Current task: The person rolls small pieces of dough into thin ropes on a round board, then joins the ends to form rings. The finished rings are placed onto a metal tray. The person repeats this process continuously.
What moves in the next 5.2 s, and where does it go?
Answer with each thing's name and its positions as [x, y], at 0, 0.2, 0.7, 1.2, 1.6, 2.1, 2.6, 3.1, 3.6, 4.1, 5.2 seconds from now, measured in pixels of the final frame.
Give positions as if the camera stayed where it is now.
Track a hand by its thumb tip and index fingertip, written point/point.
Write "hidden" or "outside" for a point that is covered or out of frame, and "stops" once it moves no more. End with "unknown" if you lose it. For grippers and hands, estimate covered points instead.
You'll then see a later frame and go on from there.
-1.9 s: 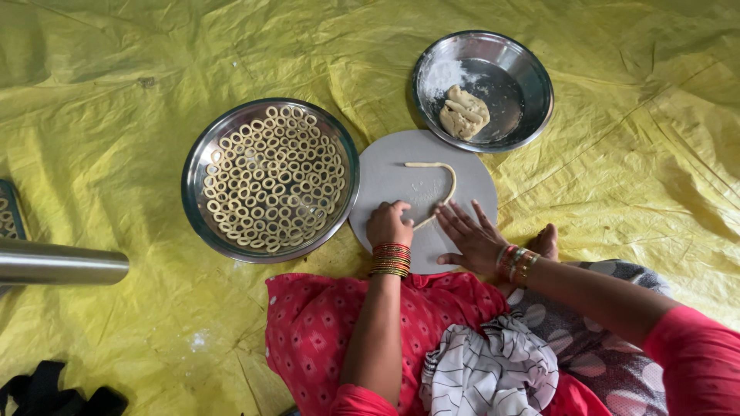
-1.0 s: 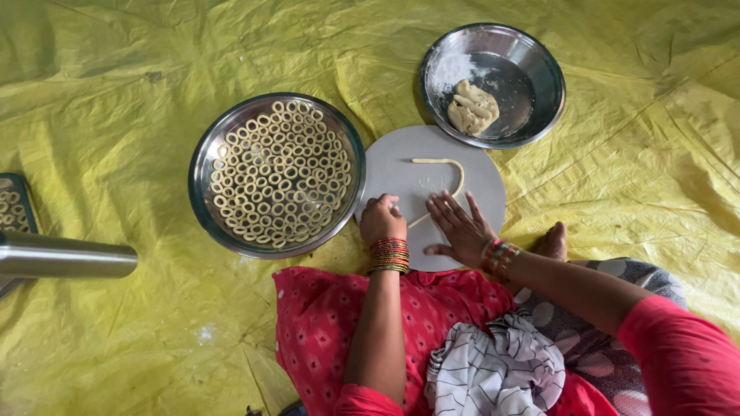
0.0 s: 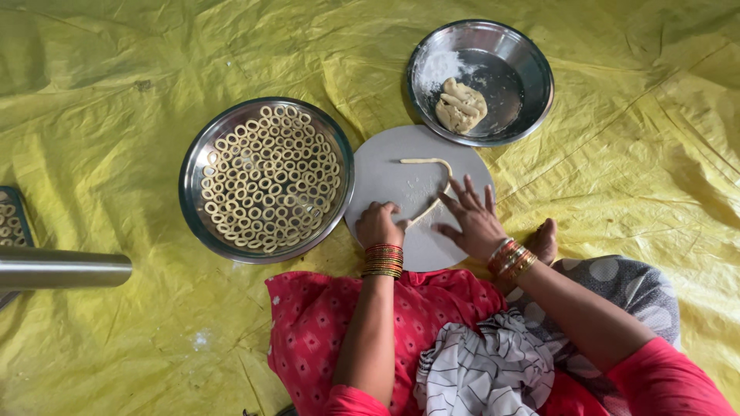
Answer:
left hand: [404, 223]/[397, 213] [403, 226]/[401, 223] [411, 212]/[404, 198] [408, 203]/[396, 190] [405, 196]/[397, 189] [393, 208]/[394, 195] [384, 212]/[391, 190] [393, 211]/[391, 211] [407, 201]/[406, 194] [405, 194]/[401, 187] [406, 206]/[406, 180]
right hand: [433, 228]/[440, 191] [431, 215]/[429, 191] [422, 214]/[415, 205] [423, 211]/[419, 199] [419, 214]/[418, 203] [422, 214]/[417, 205] [421, 215]/[416, 205] [424, 206]/[421, 195] [421, 207]/[416, 195] [419, 209]/[418, 200] [424, 208]/[420, 200]

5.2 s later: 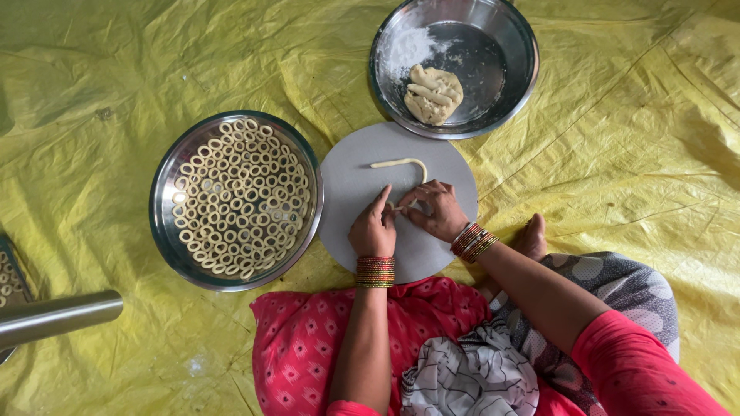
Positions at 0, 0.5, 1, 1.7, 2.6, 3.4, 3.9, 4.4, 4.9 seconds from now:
thin dough rope: [424, 177] [425, 175] [443, 145] stops
small dough ring: hidden [383, 203] [394, 202] [392, 210] [358, 183] [309, 142] [282, 120] [286, 121] [289, 122]
left hand: [391, 211]/[386, 185] [389, 203]/[369, 183] [389, 203]/[381, 187] [381, 201]/[384, 190] [261, 260]/[257, 247] [267, 227]/[271, 217] stops
right hand: [407, 215]/[402, 207] [405, 222]/[402, 215] [416, 205]/[406, 195] [403, 204]/[396, 202] [380, 169]/[374, 176] [299, 111]/[296, 115] [290, 114]/[288, 112] [295, 120]/[298, 116] [304, 112]/[302, 113]

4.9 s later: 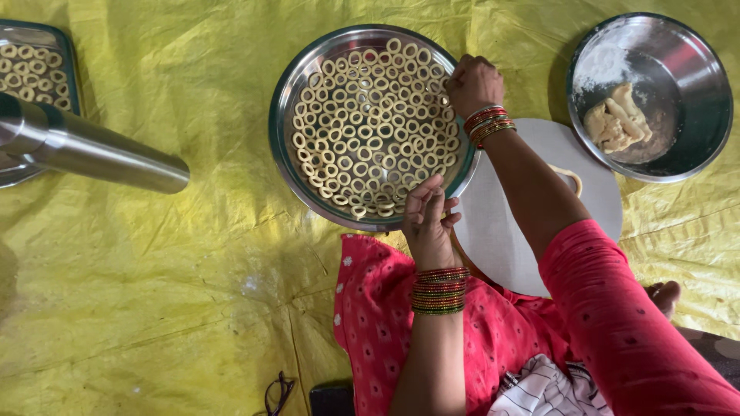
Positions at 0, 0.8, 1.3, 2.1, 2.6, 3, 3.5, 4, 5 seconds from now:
thin dough rope: [577, 180] [577, 180] [577, 180] [577, 180] [567, 184] [575, 194] [574, 187] [574, 187] [577, 199]
left hand: [438, 188]/[436, 179] [439, 186]/[438, 176] [438, 186]/[437, 177] [470, 203]/[463, 194] [487, 214]/[487, 191] [489, 208]/[486, 190] stops
right hand: [461, 79]/[457, 80] [450, 82]/[458, 74] [463, 65]/[462, 65] [651, 239]/[632, 219] [498, 240]/[521, 183] [539, 292]/[561, 232] [513, 248]/[532, 189] [507, 250]/[526, 192] [522, 294]/[534, 237]

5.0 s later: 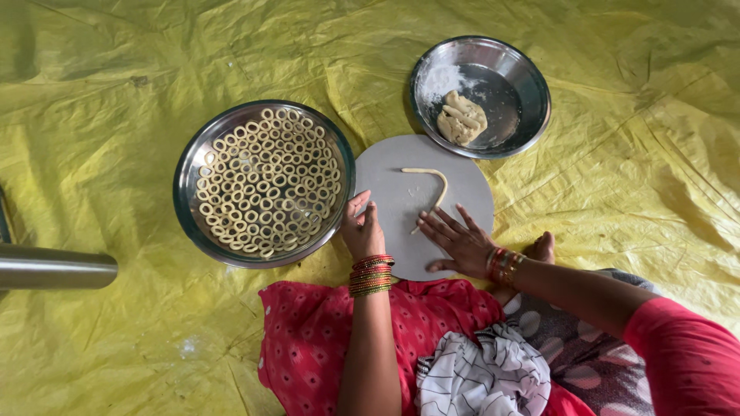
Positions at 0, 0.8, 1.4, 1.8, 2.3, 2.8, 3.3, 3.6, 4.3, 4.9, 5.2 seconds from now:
thin dough rope: [445, 184] [444, 184] [443, 187] [443, 184] [440, 186] [440, 192] [436, 190] [436, 185] [430, 186] stops
left hand: [370, 203]/[367, 194] [370, 202]/[367, 193] [369, 202]/[368, 193] [369, 203]/[367, 194] [373, 203]/[372, 196] [385, 216]/[383, 206] [401, 232]/[398, 233] [408, 224]/[403, 223] [408, 204]/[404, 196] [411, 208]/[419, 188] [405, 211]/[415, 187]
right hand: [429, 271]/[420, 222] [407, 253]/[404, 206] [443, 256]/[442, 207] [413, 239]/[410, 193] [413, 244]/[411, 198] [443, 253]/[442, 207] [439, 211]/[429, 197] [430, 218]/[415, 201] [418, 225]/[413, 214] [421, 217]/[417, 209] [421, 217]/[416, 208]

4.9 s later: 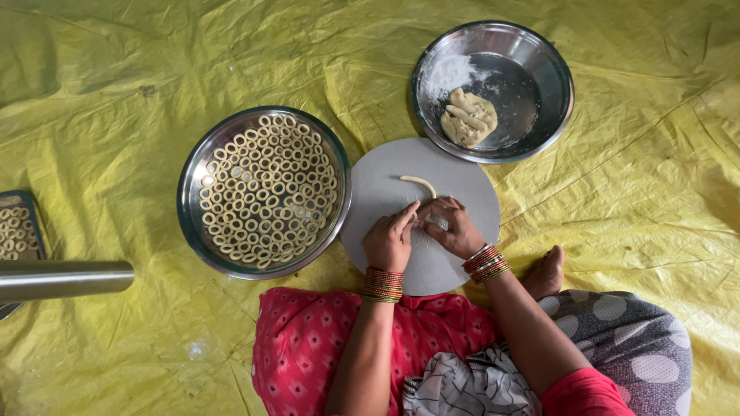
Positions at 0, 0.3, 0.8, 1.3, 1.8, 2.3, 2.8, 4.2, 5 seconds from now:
thin dough rope: [434, 193] [433, 193] [435, 195] [431, 210] stops
small dough ring: hidden hidden [391, 210] [406, 215] [416, 216] [415, 220] [419, 194] [345, 134] [348, 135]
left hand: [409, 221]/[415, 200] [405, 222]/[414, 198] [397, 213]/[383, 197] [406, 216]/[397, 202] [406, 214]/[399, 196] [404, 214]/[401, 202] [386, 199]/[377, 190] [378, 188]/[366, 179] [382, 187]/[372, 178]
right hand: [422, 229]/[419, 220] [422, 228]/[418, 218] [416, 237]/[414, 230] [415, 233]/[414, 217] [428, 212]/[414, 215] [426, 216]/[418, 214] [433, 188]/[426, 187] [351, 127]/[351, 127] [352, 126]/[351, 124]

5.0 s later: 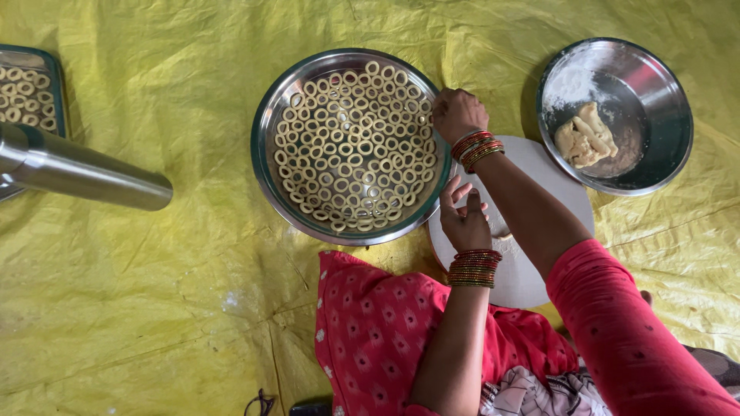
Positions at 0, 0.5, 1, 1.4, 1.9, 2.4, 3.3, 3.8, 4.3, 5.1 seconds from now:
right hand: [441, 111]/[437, 108] [438, 115]/[436, 108] [438, 112]/[431, 92] [435, 113]/[421, 94] [434, 111]/[418, 84] [430, 110]/[415, 91] [442, 115]/[430, 96] [450, 115]/[437, 100] [449, 120]/[437, 100] [492, 150]/[475, 133]

